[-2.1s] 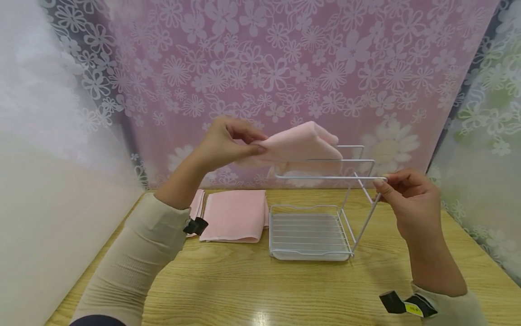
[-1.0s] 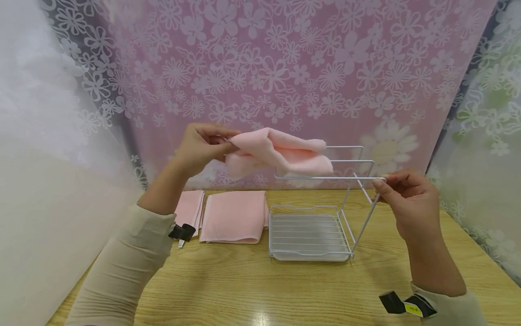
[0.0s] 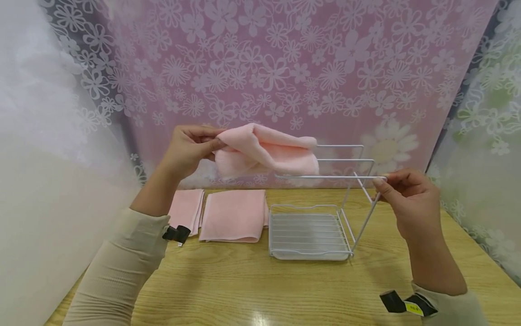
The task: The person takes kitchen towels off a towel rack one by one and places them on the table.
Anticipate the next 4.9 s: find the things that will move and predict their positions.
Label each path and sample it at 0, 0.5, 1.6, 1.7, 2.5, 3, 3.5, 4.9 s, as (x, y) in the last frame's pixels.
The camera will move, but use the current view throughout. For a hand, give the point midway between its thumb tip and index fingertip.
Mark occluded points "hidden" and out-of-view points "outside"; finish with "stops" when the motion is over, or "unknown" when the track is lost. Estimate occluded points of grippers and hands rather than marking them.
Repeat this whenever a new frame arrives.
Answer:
pink kitchen towel: (264, 150) (254, 152) (218, 163) (212, 169) (206, 193) (205, 204) (209, 216) (244, 241)
left hand: (231, 137) (219, 138) (194, 139) (194, 143) (193, 169) (192, 179) (195, 192) (225, 218)

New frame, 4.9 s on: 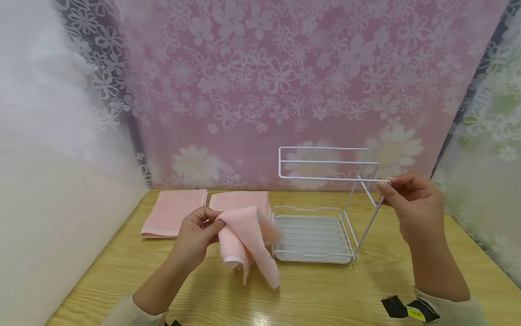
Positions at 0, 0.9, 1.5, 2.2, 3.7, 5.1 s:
pink kitchen towel: (247, 241) (220, 252) (215, 256) (214, 256) (197, 268) (191, 264)
left hand: (229, 218) (200, 233) (192, 248) (202, 239) (182, 245) (179, 234)

